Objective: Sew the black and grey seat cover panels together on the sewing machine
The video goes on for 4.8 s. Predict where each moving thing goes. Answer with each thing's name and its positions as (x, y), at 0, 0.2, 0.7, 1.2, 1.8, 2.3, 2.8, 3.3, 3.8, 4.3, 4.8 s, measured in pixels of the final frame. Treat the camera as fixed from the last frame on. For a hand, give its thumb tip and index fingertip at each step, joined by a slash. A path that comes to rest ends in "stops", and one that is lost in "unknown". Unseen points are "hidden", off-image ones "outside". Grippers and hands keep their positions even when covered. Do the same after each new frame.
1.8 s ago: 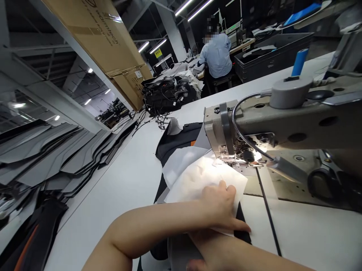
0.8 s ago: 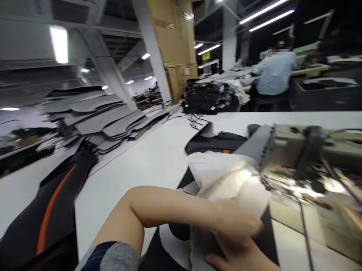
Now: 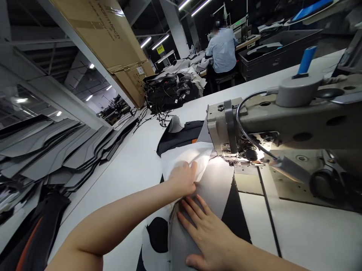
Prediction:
left hand: (194, 184)/(192, 169) (194, 177)/(188, 181) (228, 185)/(230, 175) (214, 176)/(220, 172) (219, 175)/(219, 174) (226, 181)/(230, 169) (220, 182)/(230, 172) (229, 178)/(232, 169) (227, 184)/(223, 185) (220, 192)/(225, 177) (226, 198)/(228, 171)
right hand: (186, 267)/(177, 213) (186, 268)/(176, 214) (186, 264)/(176, 215) (188, 263)/(177, 212) (215, 256)/(193, 227) (240, 229)/(211, 212) (227, 209)/(217, 203) (232, 211)/(221, 203) (239, 211)/(223, 201) (237, 218)/(225, 209) (241, 225)/(228, 217)

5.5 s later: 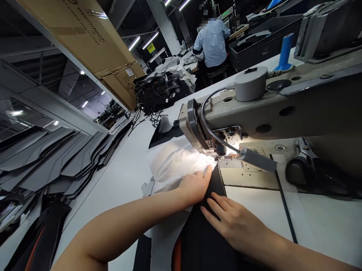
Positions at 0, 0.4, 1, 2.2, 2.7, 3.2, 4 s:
narrow black strap: (287, 212) (287, 212) (273, 230) hidden hidden hidden hidden
right hand: (216, 219)/(203, 208) (216, 212)/(205, 202) (277, 217)/(247, 200) (213, 206)/(210, 186) (219, 206)/(207, 197) (214, 226)/(202, 204) (213, 228)/(204, 209)

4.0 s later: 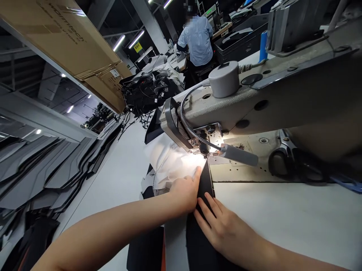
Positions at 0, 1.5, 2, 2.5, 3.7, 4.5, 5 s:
black and grey seat cover with orange stripe and white lining: (173, 184) (171, 173) (169, 168) (169, 171) (168, 167) (167, 163) (168, 159)
right hand: (204, 229)/(195, 210) (203, 191)/(195, 183) (204, 184)/(193, 179) (209, 191)/(196, 184) (204, 212)/(196, 199) (219, 197)/(203, 192) (215, 191)/(212, 194)

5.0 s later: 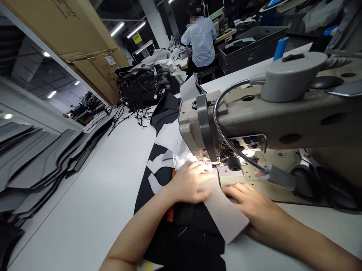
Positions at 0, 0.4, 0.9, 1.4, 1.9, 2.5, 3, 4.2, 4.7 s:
black and grey seat cover with orange stripe and white lining: (173, 166) (172, 166) (172, 162) (171, 158) (174, 156) (175, 149) (173, 149) (175, 136) (173, 141)
left hand: (206, 189)/(212, 177) (208, 180)/(208, 180) (212, 193)/(218, 189) (219, 179)/(220, 176) (213, 195)/(221, 189) (214, 185)/(218, 181) (209, 188)/(214, 183) (209, 167)/(210, 166) (194, 152)/(197, 154)
right hand: (231, 210)/(226, 213) (188, 212)/(177, 204) (225, 221)/(213, 223) (212, 211)/(200, 204) (219, 215)/(208, 210) (222, 210)/(208, 203) (204, 236)/(194, 215) (196, 213)/(192, 191) (200, 222)/(187, 215)

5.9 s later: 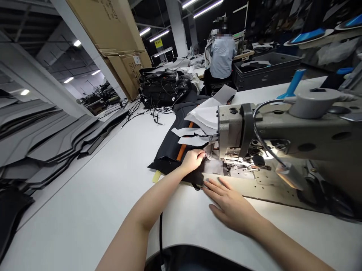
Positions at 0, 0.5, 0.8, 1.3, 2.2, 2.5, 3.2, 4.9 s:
black and grey seat cover with orange stripe and white lining: (187, 132) (146, 167) (122, 187) (122, 180) (146, 209) (148, 204) (151, 200) (177, 175)
left hand: (204, 153)/(206, 155) (90, 184)/(93, 190) (157, 208)/(163, 183) (171, 189)/(184, 189) (218, 168)/(223, 162) (220, 170)/(224, 163) (222, 170)/(225, 166) (252, 203)/(257, 197)
right hand: (213, 204)/(202, 190) (220, 203)/(208, 197) (224, 205)/(209, 195) (182, 178)/(173, 167) (236, 197)/(215, 189) (242, 198)/(218, 189) (242, 201)/(219, 190) unknown

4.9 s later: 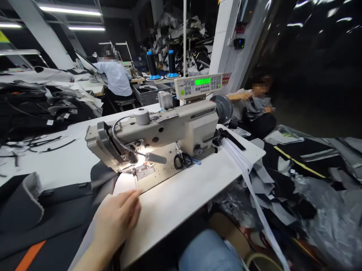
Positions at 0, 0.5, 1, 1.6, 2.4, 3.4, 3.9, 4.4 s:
black and grey seat cover with orange stripe and white lining: (51, 237) outside outside outside outside outside outside outside
white tape strip with blue lines: hidden (193, 258) (158, 232) (155, 221) (151, 224) (155, 221) (160, 222) (157, 221)
left hand: (138, 201)/(144, 193) outside/(187, 261) (140, 206)/(146, 192) (131, 210)/(133, 205) (136, 211)/(136, 204) (146, 215)/(136, 195) (113, 242)/(133, 212) (140, 223)/(143, 205)

